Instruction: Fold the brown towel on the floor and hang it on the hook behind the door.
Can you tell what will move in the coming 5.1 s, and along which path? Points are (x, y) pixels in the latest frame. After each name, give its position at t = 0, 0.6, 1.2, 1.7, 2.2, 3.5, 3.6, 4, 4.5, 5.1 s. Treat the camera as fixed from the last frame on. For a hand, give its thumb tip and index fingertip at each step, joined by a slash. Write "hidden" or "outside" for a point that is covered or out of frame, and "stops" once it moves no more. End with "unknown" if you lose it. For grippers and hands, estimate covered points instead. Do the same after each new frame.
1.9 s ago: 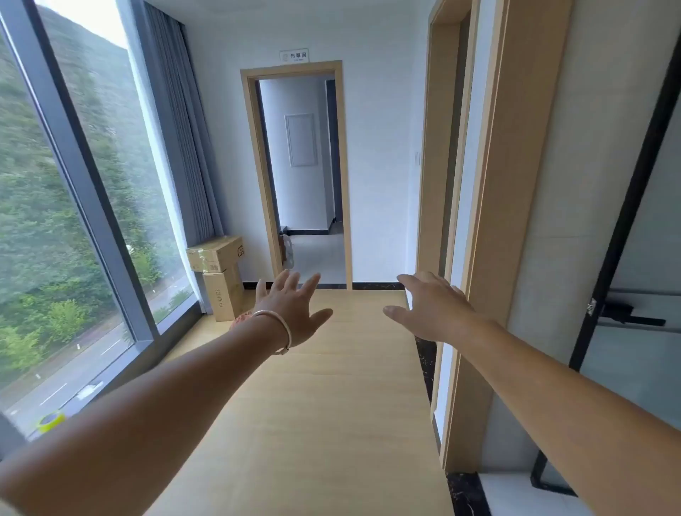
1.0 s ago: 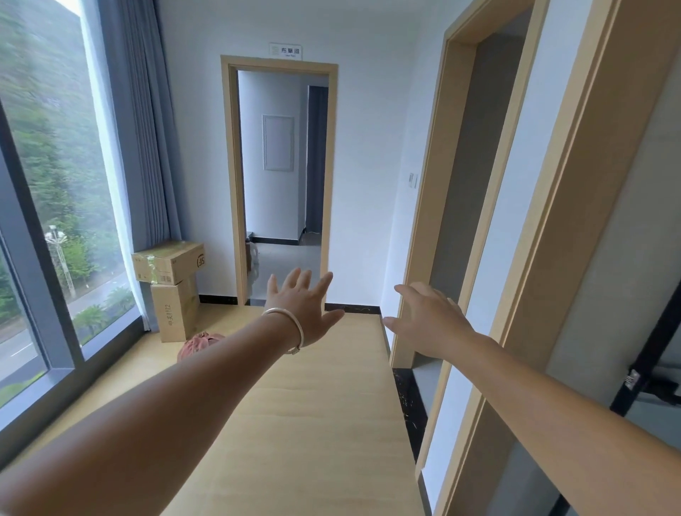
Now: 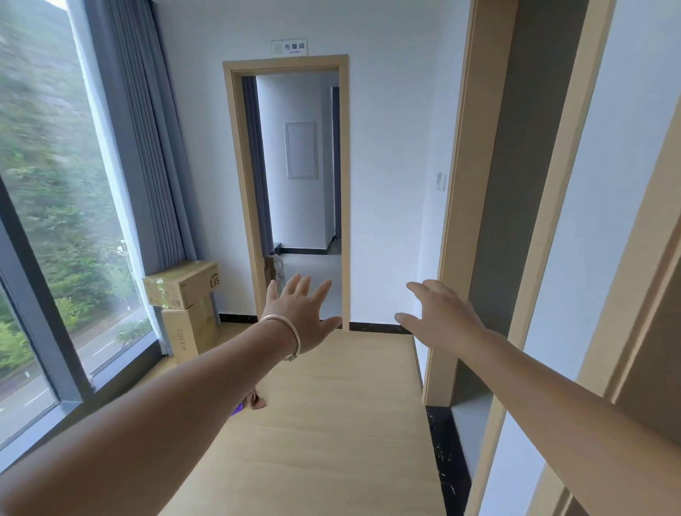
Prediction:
left hand: (341, 315)/(330, 275) (341, 263)/(335, 238) (335, 256)/(330, 238) (355, 236)/(349, 222) (369, 232)/(364, 220) (283, 237)/(271, 231) (277, 241)/(265, 237) (266, 272)/(252, 272) (249, 312)/(237, 318) (227, 359)/(215, 367)
right hand: (398, 310)/(410, 280) (374, 267)/(385, 250) (358, 257)/(368, 245) (374, 236)/(380, 228) (387, 232)/(391, 226) (295, 232)/(290, 227) (289, 235)/(282, 230) (275, 261)/(264, 258) (254, 294)/(245, 295) (231, 341)/(220, 344)

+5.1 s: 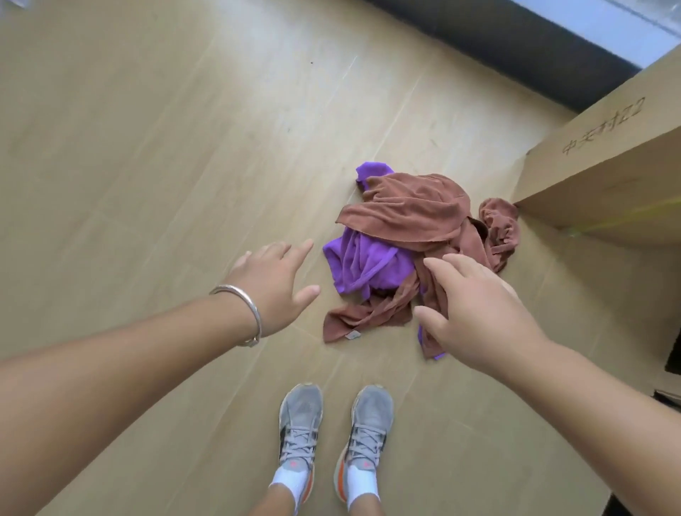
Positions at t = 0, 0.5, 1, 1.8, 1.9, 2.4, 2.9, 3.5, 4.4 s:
brown towel: (417, 213) (417, 213) (428, 204) (340, 161) (295, 121) outside hidden outside outside
left hand: (317, 281)/(309, 234) (328, 248)/(324, 218) (341, 207)/(351, 204) (224, 78)/(239, 70) (174, 41)/(180, 24) outside outside outside outside
right hand: (414, 304)/(425, 254) (369, 257)/(374, 234) (358, 222)/(360, 207) (264, 68)/(267, 83) (219, 13)/(214, 27) unknown

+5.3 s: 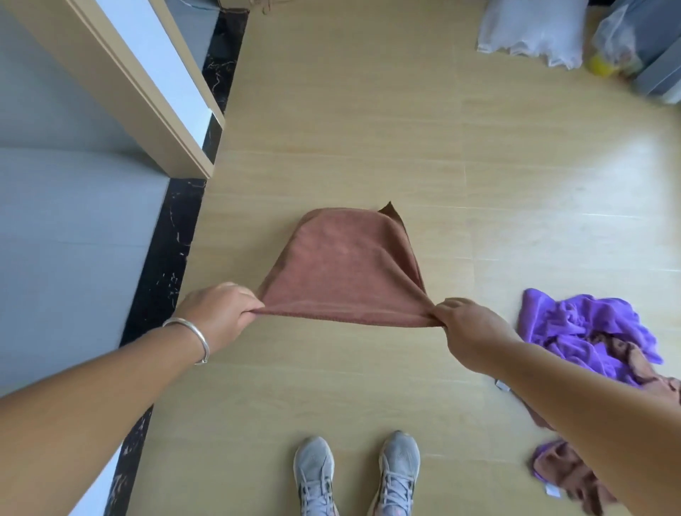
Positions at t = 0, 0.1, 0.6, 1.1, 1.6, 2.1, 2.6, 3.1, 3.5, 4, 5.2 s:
brown towel: (346, 268) (346, 293) (359, 360) (358, 337) (360, 323) (356, 294) (356, 294) (355, 295) (359, 304) (357, 310) hidden
left hand: (254, 304)/(266, 307) (263, 338)/(273, 341) (285, 414)/(290, 417) (314, 304)/(315, 301) (332, 298)/(333, 283) (342, 270)/(342, 253) (341, 308)/(340, 287) (328, 326)/(329, 305) (314, 316)/(318, 299) (290, 289)/(298, 283) unknown
right hand: (450, 318)/(425, 308) (446, 352)/(421, 341) (437, 422)/(418, 421) (415, 317)/(413, 318) (403, 302)/(400, 290) (383, 274)/(385, 258) (372, 316)/(372, 298) (384, 334)/(384, 311) (388, 326)/(388, 312) (400, 303)/(406, 298) unknown

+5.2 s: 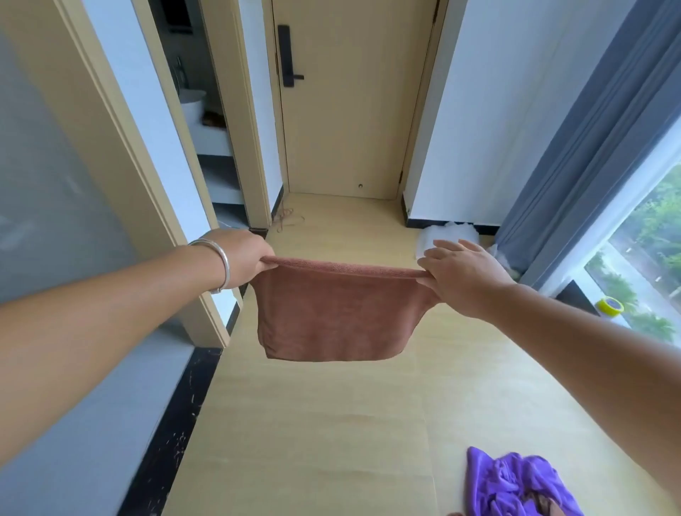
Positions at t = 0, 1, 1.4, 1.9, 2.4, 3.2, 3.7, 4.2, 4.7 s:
brown towel: (338, 311) (435, 170) (475, 157) (391, 95) (340, 51) (384, 35) (355, 32) (317, 19) (311, 16)
left hand: (275, 254)/(254, 271) outside/(272, 8) outside outside outside outside outside outside outside
right hand: (417, 273)/(423, 270) outside/(619, 2) outside outside outside outside outside outside outside

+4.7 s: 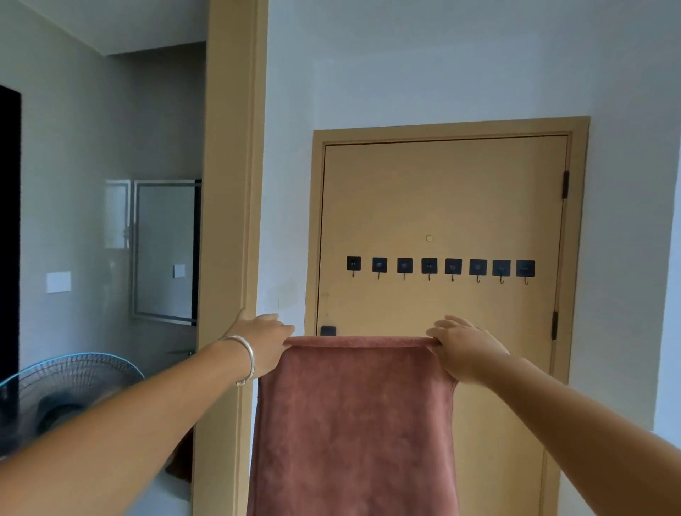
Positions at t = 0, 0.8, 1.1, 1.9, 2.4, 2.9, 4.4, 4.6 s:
brown towel: (355, 428) (362, 359) (344, 329) (340, 305) (350, 296) (350, 293) (348, 313) (348, 313)
left hand: (284, 337)/(284, 337) (312, 310)/(311, 316) (311, 293)/(318, 290) (326, 288)/(332, 286) (347, 274)/(336, 280) (351, 275)/(342, 279) (375, 275)/(378, 262) (398, 281)/(402, 268)
right hand: (428, 338)/(424, 339) (404, 310)/(403, 317) (390, 293)/(390, 300) (377, 279)/(369, 281) (370, 278)/(360, 269) (363, 279)/(361, 272) (399, 285)/(395, 277) (425, 292)/(424, 281)

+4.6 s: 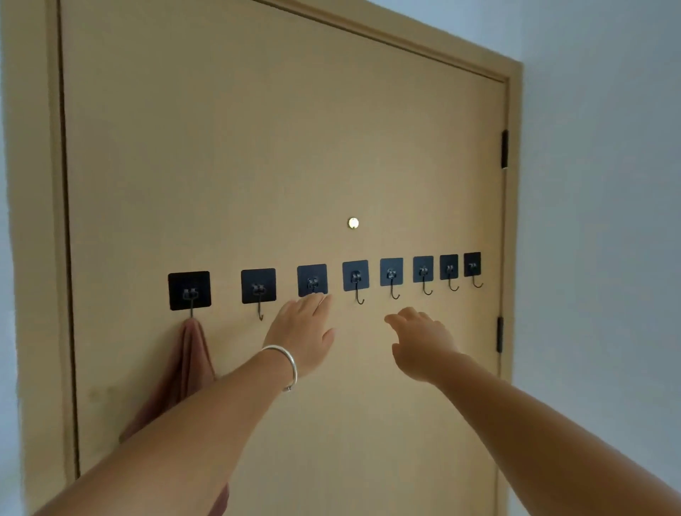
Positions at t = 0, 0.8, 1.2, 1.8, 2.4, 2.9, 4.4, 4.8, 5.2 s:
left hand: (332, 324)/(331, 290) outside unknown
right hand: (398, 338)/(384, 314) outside unknown

